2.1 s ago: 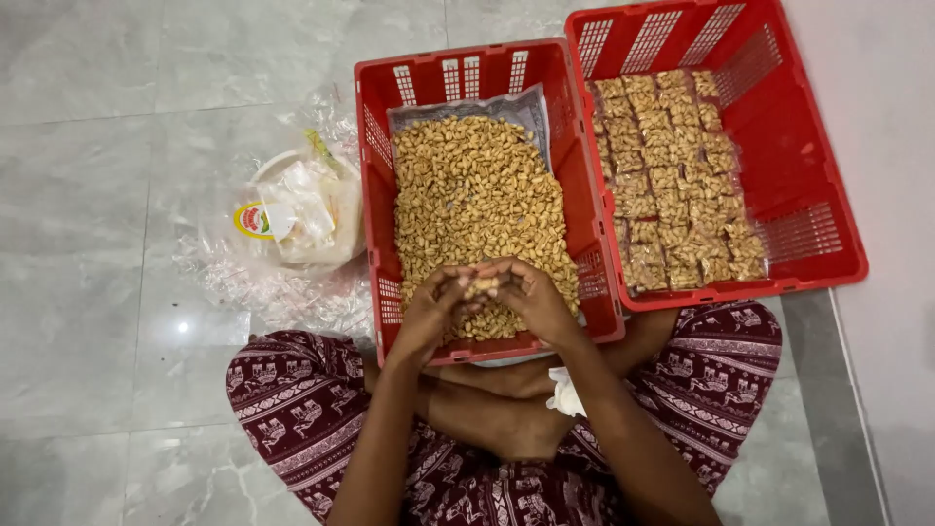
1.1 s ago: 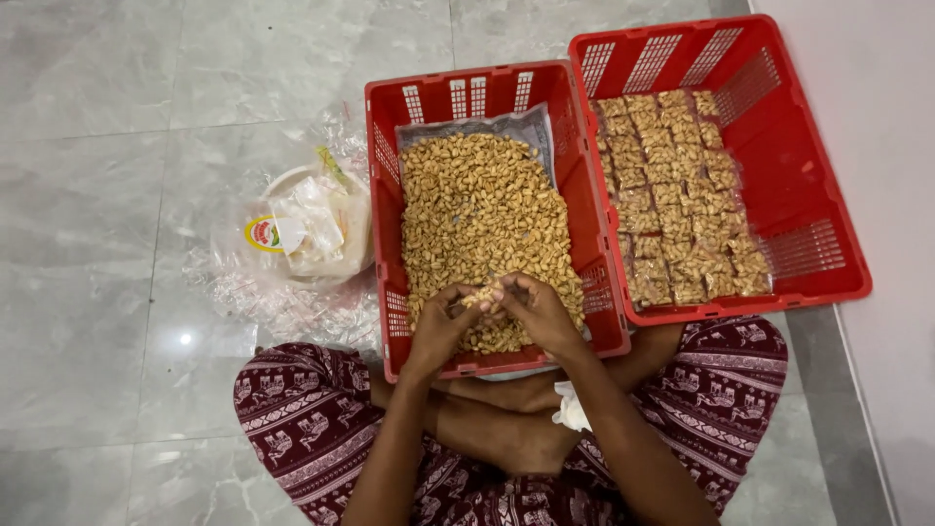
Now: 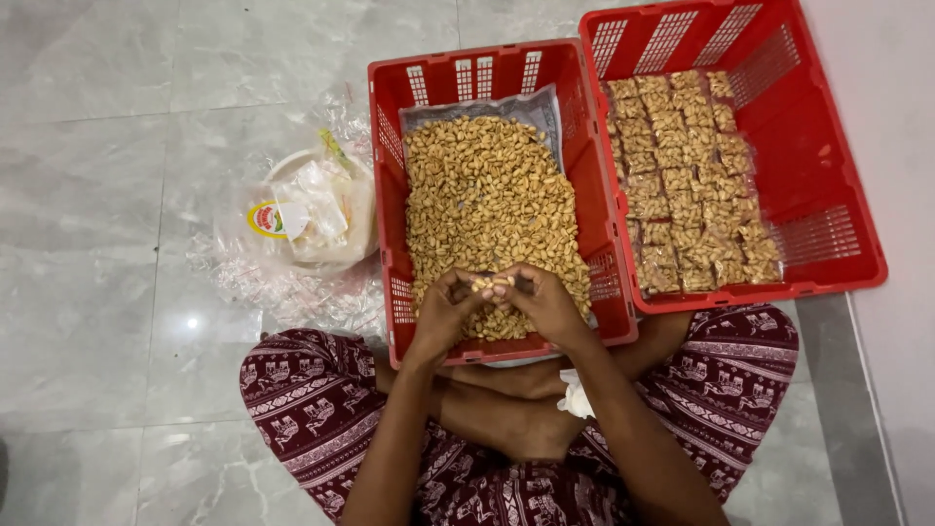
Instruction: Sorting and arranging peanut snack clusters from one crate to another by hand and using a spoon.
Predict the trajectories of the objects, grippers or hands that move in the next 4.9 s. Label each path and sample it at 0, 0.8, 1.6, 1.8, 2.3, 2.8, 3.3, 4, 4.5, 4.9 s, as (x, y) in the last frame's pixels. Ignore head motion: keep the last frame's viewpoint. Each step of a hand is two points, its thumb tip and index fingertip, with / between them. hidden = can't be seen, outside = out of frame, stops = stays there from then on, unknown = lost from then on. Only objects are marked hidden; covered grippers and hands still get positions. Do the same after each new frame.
left hand: (499, 292)/(488, 279) (466, 263)/(489, 266) (490, 289)/(485, 276) (487, 287)/(483, 277) (465, 269)/(481, 268) (484, 293)/(472, 269) (488, 288)/(481, 276) (477, 289)/(475, 275) (489, 299)/(482, 281) (471, 271)/(488, 271)

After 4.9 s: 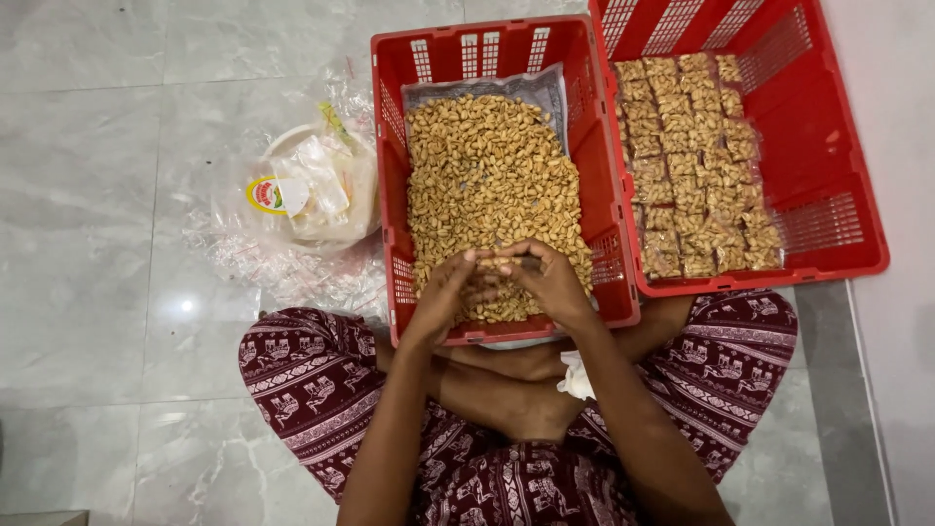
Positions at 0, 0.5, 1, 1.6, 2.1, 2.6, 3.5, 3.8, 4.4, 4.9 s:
left hand: (478, 251)/(494, 252) (491, 270)/(486, 251) (490, 273)/(485, 264) (488, 262)/(491, 254) (497, 274)/(487, 255) (498, 277)/(490, 261) (491, 272)/(483, 260) (491, 269)/(485, 261) (487, 266)/(479, 259) (480, 258)/(479, 257)

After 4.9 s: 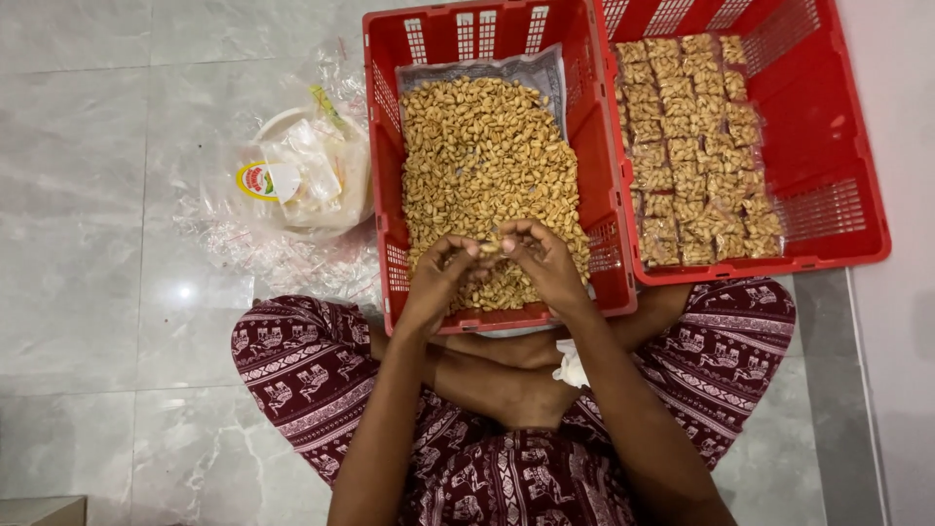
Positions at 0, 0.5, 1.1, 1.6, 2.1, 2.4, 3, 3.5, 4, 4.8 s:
small clear packet filled with peanuts: (489, 248) (483, 250) (493, 252) (682, 197) (670, 211) (662, 208) stops
small clear plastic pouch: hidden hidden hidden hidden hidden hidden hidden (329, 270) (378, 252) (475, 246)
left hand: (477, 247)/(476, 245) (490, 266)/(482, 249) (487, 252)/(488, 233) (467, 247)/(473, 240) (450, 238)/(464, 258) (386, 238)/(388, 232) (359, 294)/(364, 289) (338, 259)/(336, 252) (379, 265)/(346, 239) (462, 256)/(454, 243)
right hand: (499, 238)/(499, 226) (493, 259)/(496, 251) (504, 250)/(505, 249) (710, 189)/(720, 182) (691, 219)/(707, 193) (679, 224)/(687, 205) (673, 226)/(679, 219) (676, 224)/(676, 219) (653, 238)/(643, 219) (492, 249)/(493, 247)

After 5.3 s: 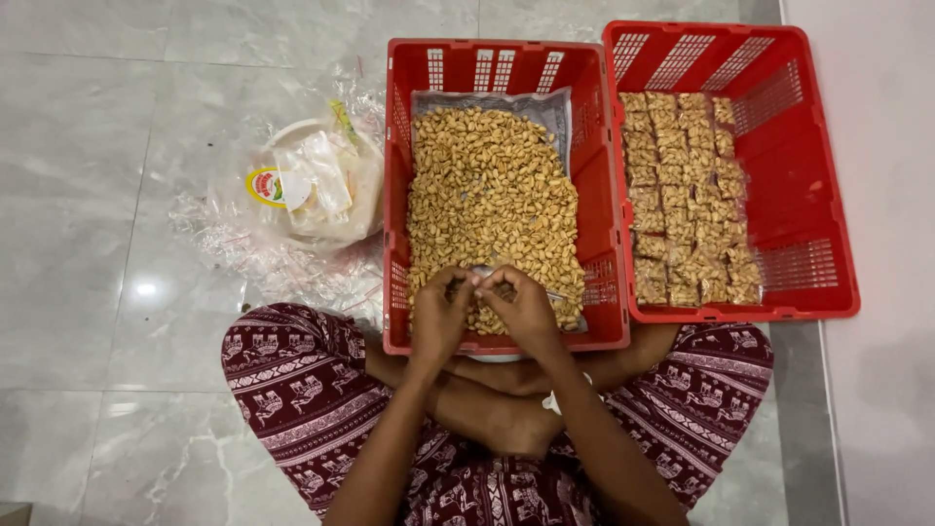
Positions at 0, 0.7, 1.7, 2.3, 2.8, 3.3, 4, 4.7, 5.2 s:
metal spoon: (557, 295) (557, 295) (557, 295) (557, 295) (557, 295) (557, 295) (557, 295) (557, 295) (500, 283)
left hand: (477, 281)/(480, 280) (480, 283)/(483, 277) (485, 285)/(485, 281) (475, 284)/(481, 285) (484, 291)/(484, 290) (474, 285)/(474, 285) (471, 277)/(460, 252) (484, 289)/(484, 259) (481, 295)/(465, 253)
right hand: (477, 292)/(480, 287) (486, 292)/(487, 285) (486, 295)/(486, 288) (484, 290)/(486, 280) (499, 284)/(498, 281) (481, 304)/(477, 289) (499, 278)/(496, 279) (487, 286)/(479, 282) (511, 286)/(507, 280)

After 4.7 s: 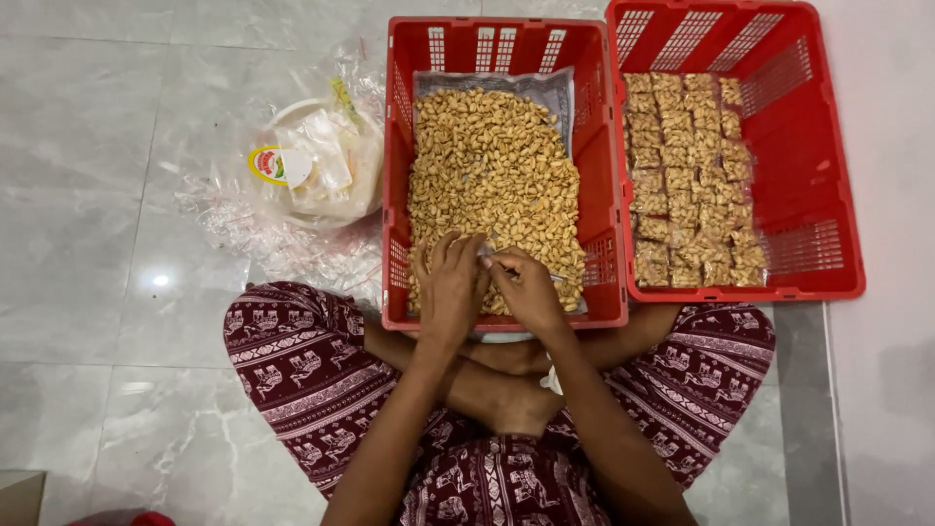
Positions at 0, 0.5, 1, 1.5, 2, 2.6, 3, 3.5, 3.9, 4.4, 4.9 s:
small clear plastic pouch: (484, 254) (464, 252) (458, 253) (458, 254) (460, 262) (468, 261) (464, 262) (463, 255) stops
metal spoon: (554, 276) (490, 257) (454, 216) (457, 271) (483, 235) (446, 231) (458, 219) (464, 261) (478, 228) (447, 213) (423, 189)
left hand: (484, 267)/(484, 237) (480, 270)/(465, 229) (477, 268)/(464, 228) (476, 269)/(463, 234) (481, 273)/(468, 237) (486, 279)/(471, 245) (485, 271)/(478, 241) (478, 264)/(465, 231) (481, 267)/(463, 219) (487, 275)/(470, 241) (487, 271)/(478, 238)
right hand: (487, 263)/(479, 260) (512, 266)/(508, 260) (512, 256)/(503, 249) (510, 280)/(502, 279) (555, 263)/(542, 251) (532, 259)/(523, 250) (540, 247)/(530, 239) (513, 297)/(497, 286) (547, 267)/(536, 253) (535, 251)/(524, 244) (528, 230)/(518, 229)

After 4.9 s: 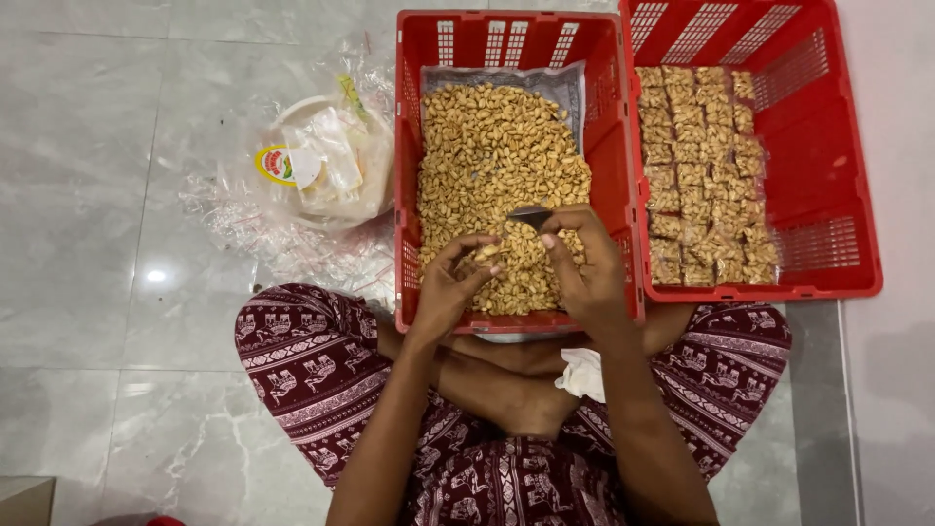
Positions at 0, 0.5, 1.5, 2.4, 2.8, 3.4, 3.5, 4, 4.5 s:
small clear plastic pouch: (485, 256) (485, 259) (479, 261) (475, 275) (478, 278) (478, 284) (482, 283) (529, 283) (530, 282)
metal spoon: (535, 222) (511, 231) (512, 230) (506, 219) (505, 231) (496, 242) (503, 238) (571, 223) (648, 209)
left hand: (505, 272)/(495, 239) (499, 278)/(491, 249) (500, 275)/(495, 244) (461, 246)/(494, 244) (464, 249)/(494, 251) (463, 253)/(492, 255) (466, 251)/(496, 256) (522, 246)/(555, 270) (512, 233)/(555, 250)
right hand: (552, 232)/(541, 231) (506, 243)/(503, 231) (506, 246)/(501, 236) (500, 237)/(495, 230) (501, 248)/(507, 238) (495, 264)/(502, 250) (500, 260)/(509, 246) (567, 241)/(568, 234) (639, 222)/(642, 215)

